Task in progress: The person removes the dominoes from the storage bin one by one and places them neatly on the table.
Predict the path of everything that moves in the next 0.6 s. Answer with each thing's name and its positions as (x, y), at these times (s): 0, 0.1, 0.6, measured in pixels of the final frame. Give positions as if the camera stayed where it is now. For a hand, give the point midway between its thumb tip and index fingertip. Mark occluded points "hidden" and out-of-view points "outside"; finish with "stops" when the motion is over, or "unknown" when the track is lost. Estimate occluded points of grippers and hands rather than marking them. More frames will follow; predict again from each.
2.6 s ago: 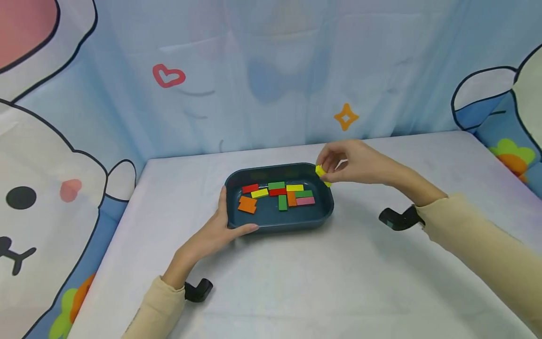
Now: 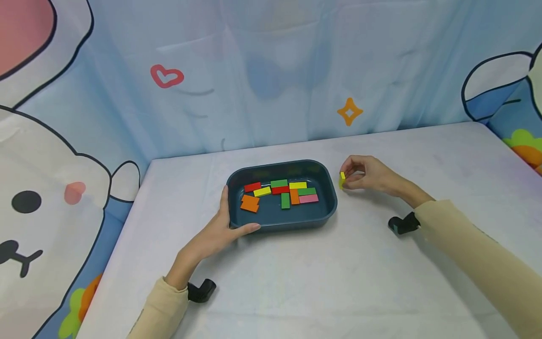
right hand: (355, 180) (356, 180) (369, 177)

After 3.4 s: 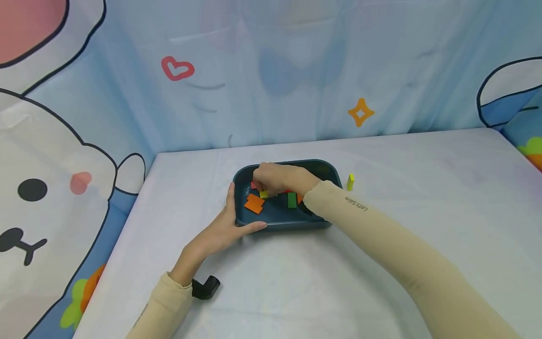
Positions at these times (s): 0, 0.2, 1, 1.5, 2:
yellow domino: (265, 194) (265, 194) (266, 196) (266, 192) (281, 171)
right hand: (279, 194) (281, 195) (281, 196) (281, 194) (297, 173)

